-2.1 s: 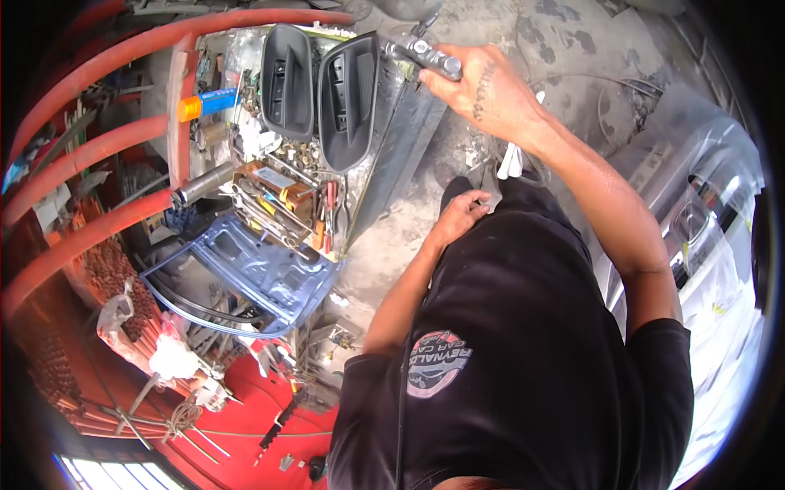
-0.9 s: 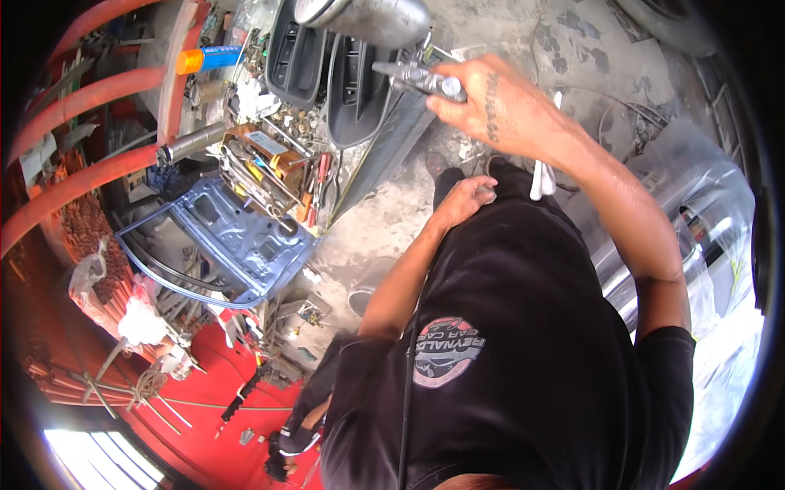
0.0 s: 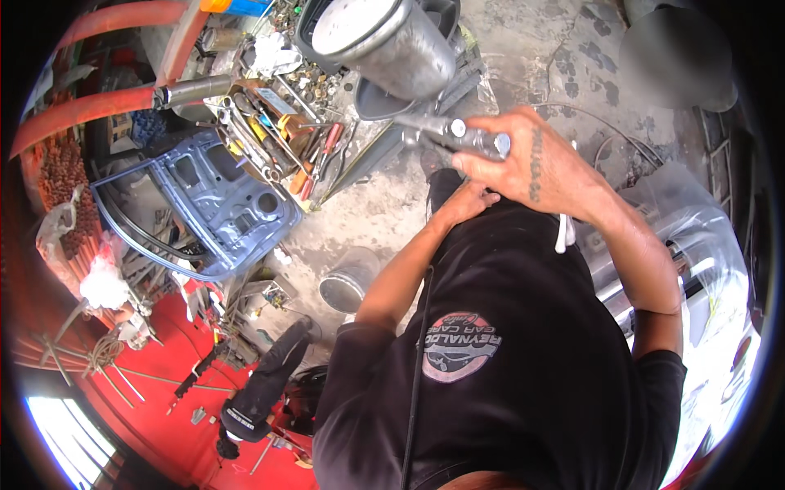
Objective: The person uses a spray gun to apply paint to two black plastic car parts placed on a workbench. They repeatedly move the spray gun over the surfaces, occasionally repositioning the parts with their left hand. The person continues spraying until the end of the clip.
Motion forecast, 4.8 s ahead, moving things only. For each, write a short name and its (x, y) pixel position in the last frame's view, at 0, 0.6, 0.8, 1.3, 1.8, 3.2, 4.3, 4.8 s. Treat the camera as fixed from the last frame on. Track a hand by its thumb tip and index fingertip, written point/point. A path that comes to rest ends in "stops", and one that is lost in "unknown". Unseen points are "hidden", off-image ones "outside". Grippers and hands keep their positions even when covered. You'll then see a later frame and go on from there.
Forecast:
metal spray gun with paint cup: (432, 120) (415, 192) (428, 191) (352, 211) (464, 184) (400, 83) (382, 53) (375, 43)
left hand: (499, 194)/(501, 180) (458, 207)/(466, 198) (428, 214)/(437, 206) (413, 231)/(423, 223) (411, 235)/(421, 227) (404, 228)/(416, 221) (397, 227)/(408, 220) (396, 224)/(408, 216)
right hand: (470, 159)/(472, 129) (418, 233)/(435, 202) (418, 234)/(444, 208) (345, 248)/(369, 222) (441, 215)/(466, 202) (386, 111)/(411, 103) (365, 86)/(401, 64) (367, 74)/(392, 62)

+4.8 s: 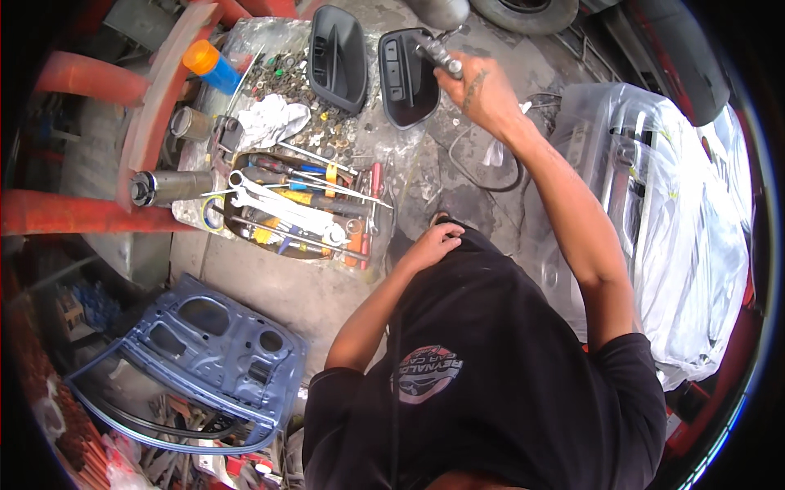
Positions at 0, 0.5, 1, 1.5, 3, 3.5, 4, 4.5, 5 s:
metal spray gun with paint cup: (437, 49) (446, 99) (440, 57) (445, 145) (501, 87) (512, 49) (508, 34) (520, 81) (509, 32)
left hand: (460, 242)/(462, 232) (453, 246)/(455, 235) (462, 244)/(464, 234) (465, 241)/(467, 232) (468, 240)/(463, 230) (476, 228)/(472, 219) (479, 221)/(474, 212) (478, 223)/(472, 216) (478, 232)/(471, 226)
right hand: (441, 73)/(449, 63) (465, 132)/(466, 116) (458, 85)/(467, 76) (474, 174)/(470, 149) (518, 114)/(510, 115) (523, 66)/(509, 61) (516, 47)/(506, 41) (544, 104)/(524, 95) (516, 46)/(506, 44)

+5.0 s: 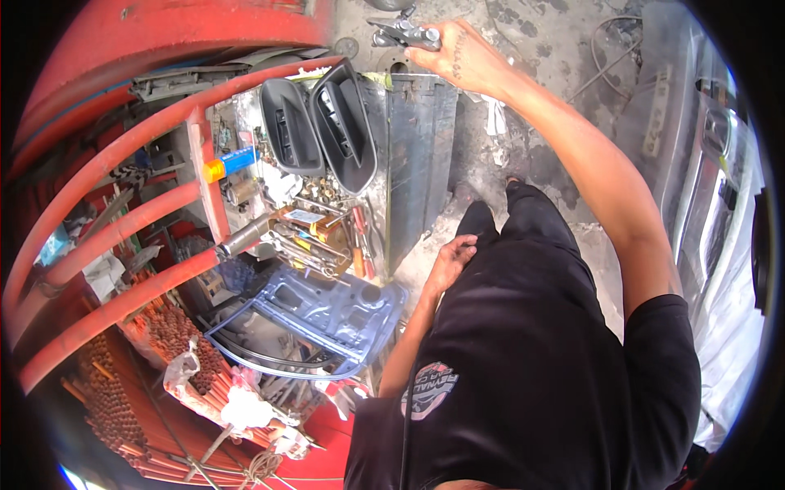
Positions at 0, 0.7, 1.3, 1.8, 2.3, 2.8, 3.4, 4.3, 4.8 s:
metal spray gun with paint cup: (400, 32) (411, 19) (416, 11) (435, 72) (448, 167) (433, 225) (350, 237) (345, 243) (344, 225)
left hand: (474, 249)/(474, 239) (456, 254)/(457, 244) (498, 270)/(496, 262) (520, 263)/(516, 254) (490, 267)/(489, 257) (454, 280)/(454, 273) (450, 289)/(449, 280) (393, 305)/(399, 296) (296, 206)/(299, 194)
right hand: (410, 56)/(417, 43) (427, 41)/(437, 40) (443, 28)/(435, 25) (474, 86)/(458, 79) (470, 195)/(463, 172) (429, 256)/(438, 231) (353, 259)/(361, 237) (347, 267)/(363, 244) (348, 253)/(361, 239)

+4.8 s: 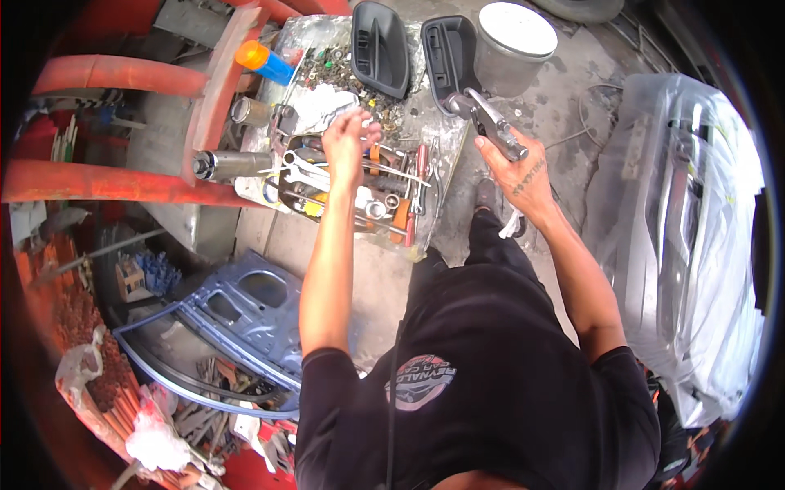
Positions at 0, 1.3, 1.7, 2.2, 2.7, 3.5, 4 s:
metal spray gun with paint cup: (488, 110) (482, 59) (452, 34) outside outside outside outside
black plastic door handle trim: (380, 49) (339, 51) (338, 46) (343, 25) (348, 18) (351, 25) (342, 42)
left hand: (358, 118)/(360, 111) (313, 96)/(319, 84) (308, 89)/(312, 81) (304, 61)/(311, 53) (313, 48)/(316, 43) (310, 61)/(315, 55) (302, 88)/(307, 77)
right hand: (482, 144)/(487, 140) (492, 83)/(496, 79) (468, 54)/(466, 51) (491, 3)/(483, 5) (504, 0)/(495, 4) (483, 8)/(475, 11) (475, 6)/(466, 10)

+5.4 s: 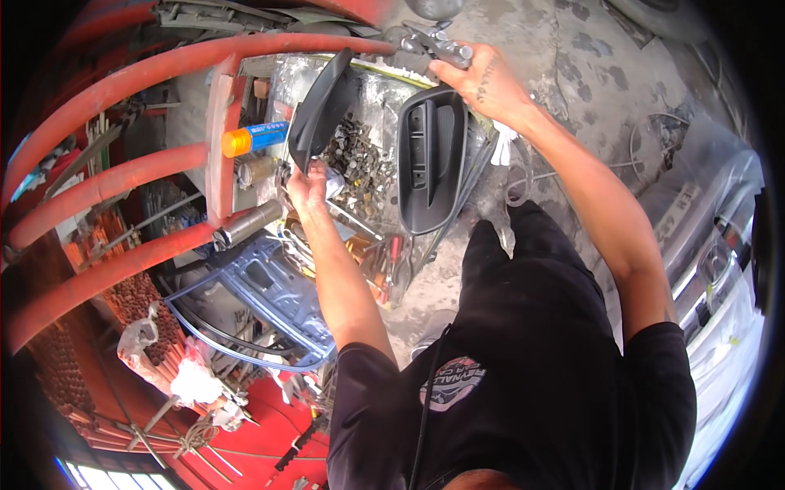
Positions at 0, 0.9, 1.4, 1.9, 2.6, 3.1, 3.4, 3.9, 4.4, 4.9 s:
metal spray gun with paint cup: (432, 42) (396, 99) (396, 119) (407, 112) (383, 154) (394, 151) (407, 105) (393, 160) (381, 156) (425, 104)
black plastic door handle trim: (321, 108) (351, 120) (353, 122) (355, 119) (350, 136) stops
left hand: (295, 163)/(298, 155) (320, 166)/(321, 163) (323, 168)/(325, 163) (322, 168)/(325, 166) (312, 179)/(320, 168) (307, 198)/(303, 189) (369, 231)/(367, 221) (466, 282)/(469, 277) (463, 295)/(462, 291) (459, 298)/(459, 296)
right hand: (431, 70)/(443, 67) (412, 123)/(420, 101) (410, 147)/(421, 116) (417, 149)/(426, 124) (402, 180)/(401, 161) (410, 179)/(407, 158) (420, 138)/(420, 124) (421, 185)/(414, 163) (404, 179)/(405, 162) (436, 136)/(435, 116)

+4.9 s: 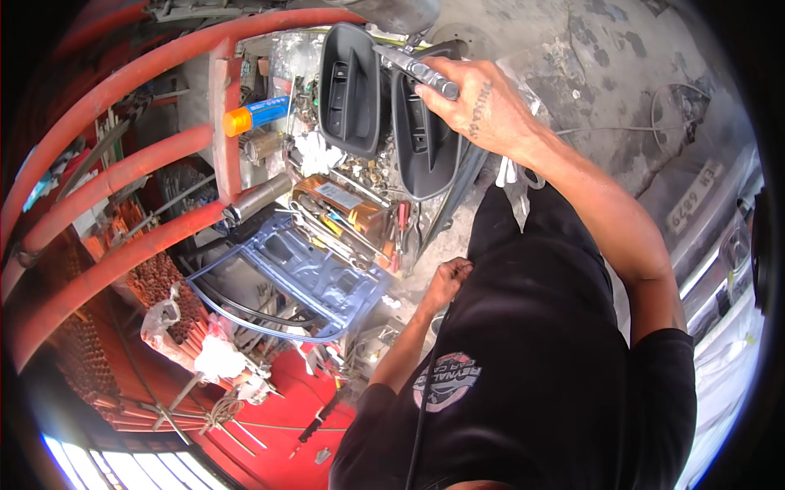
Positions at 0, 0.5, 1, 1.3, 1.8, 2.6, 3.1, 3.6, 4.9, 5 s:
metal spray gun with paint cup: (410, 64) (411, 117) (404, 117) (414, 67) (401, 111) (397, 106) (385, 123) (366, 151) (335, 139) (340, 159)
left hand: (471, 268)/(471, 266) (468, 268)/(468, 266) (469, 270)/(469, 266) (468, 272)/(469, 269) (469, 269)/(469, 266) (470, 268)/(471, 265) (474, 262)/(475, 260) (470, 255)/(477, 249) (424, 292)/(436, 286) (425, 292)/(438, 286)
right hand: (422, 95)/(424, 75) (430, 146)/(430, 128) (422, 146)/(424, 127) (422, 98)/(431, 79) (424, 136)/(424, 118) (419, 138)/(423, 125) (410, 147)/(418, 133) (379, 180)/(395, 143) (346, 172)/(358, 136) (356, 197)/(371, 164)

